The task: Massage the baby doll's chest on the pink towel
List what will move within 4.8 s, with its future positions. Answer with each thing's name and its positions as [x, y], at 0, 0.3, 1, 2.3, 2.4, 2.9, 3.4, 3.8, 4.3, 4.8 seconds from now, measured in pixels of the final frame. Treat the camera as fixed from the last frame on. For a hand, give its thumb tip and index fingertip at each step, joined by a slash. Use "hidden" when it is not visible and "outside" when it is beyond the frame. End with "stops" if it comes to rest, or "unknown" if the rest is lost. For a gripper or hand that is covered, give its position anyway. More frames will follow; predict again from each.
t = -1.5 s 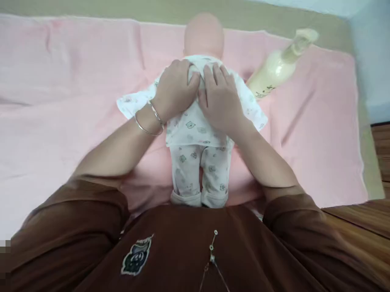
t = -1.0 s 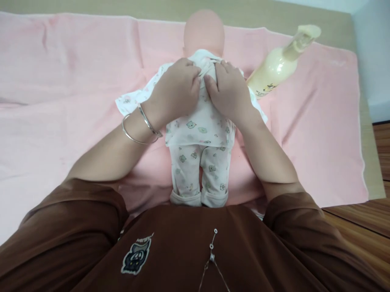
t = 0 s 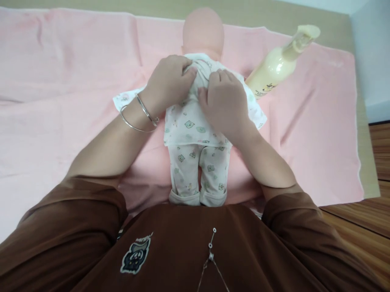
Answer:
left hand: [193, 70]/[192, 85] [204, 86]/[207, 84] [197, 69]/[195, 74] [197, 80]/[196, 73] [196, 80]/[196, 74] [197, 76]/[196, 68] [193, 73]/[195, 73] [200, 87]/[207, 87] [197, 78]/[204, 75] [198, 90]/[204, 80]
right hand: [204, 87]/[206, 83] [212, 78]/[212, 78] [203, 84]/[201, 83] [206, 72]/[212, 72] [206, 71]/[213, 71] [207, 82]/[202, 73] [199, 90]/[201, 70] [209, 75]/[204, 74] [205, 84]/[203, 66] [211, 74]/[208, 77]

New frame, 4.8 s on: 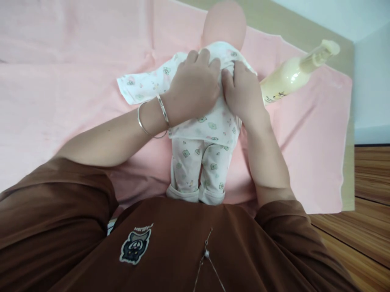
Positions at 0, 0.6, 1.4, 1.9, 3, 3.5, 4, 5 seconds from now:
left hand: [214, 85]/[221, 76] [213, 74]/[214, 69] [217, 69]/[213, 56] [217, 72]/[216, 62] [209, 67]/[209, 70] [220, 83]/[221, 79] [219, 73]/[219, 71] [219, 81]/[224, 69]
right hand: [229, 70]/[224, 74] [226, 74]/[220, 72] [226, 66]/[229, 69] [225, 65]/[229, 70] [221, 78]/[219, 68] [233, 65]/[229, 87] [222, 77]/[216, 87] [229, 62]/[225, 66]

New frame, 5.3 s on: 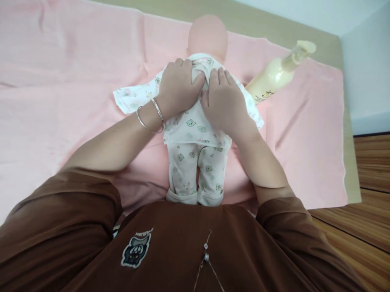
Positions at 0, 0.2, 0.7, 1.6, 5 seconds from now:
right hand: [204, 89]/[198, 77] [210, 75]/[212, 82] [209, 74]/[218, 79] [212, 92]/[209, 53] unknown

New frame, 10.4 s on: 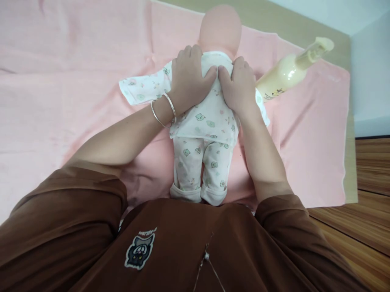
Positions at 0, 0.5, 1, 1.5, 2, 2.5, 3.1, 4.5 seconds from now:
left hand: [211, 66]/[212, 63] [214, 74]/[217, 76] [215, 83]/[216, 77] [210, 67]/[207, 63] [210, 67]/[210, 69] [210, 68]/[206, 64] [210, 66]/[206, 63] [211, 68]/[209, 72]
right hand: [223, 66]/[228, 71] [223, 70]/[227, 70] [223, 74]/[218, 70] [221, 84]/[223, 68] [218, 85]/[219, 70] [222, 69]/[224, 71] [223, 69]/[227, 68] [223, 82]/[220, 83]

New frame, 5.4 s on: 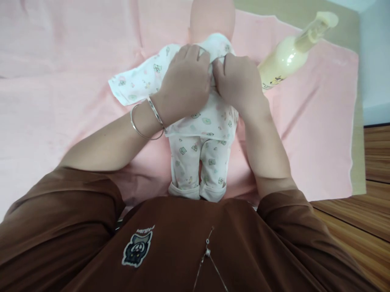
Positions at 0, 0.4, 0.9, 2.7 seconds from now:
left hand: [205, 75]/[210, 69] [204, 59]/[200, 52] [198, 60]/[192, 58] [203, 52]/[198, 45]
right hand: [219, 60]/[220, 76] [215, 57]/[219, 63] [219, 60]/[215, 51] unknown

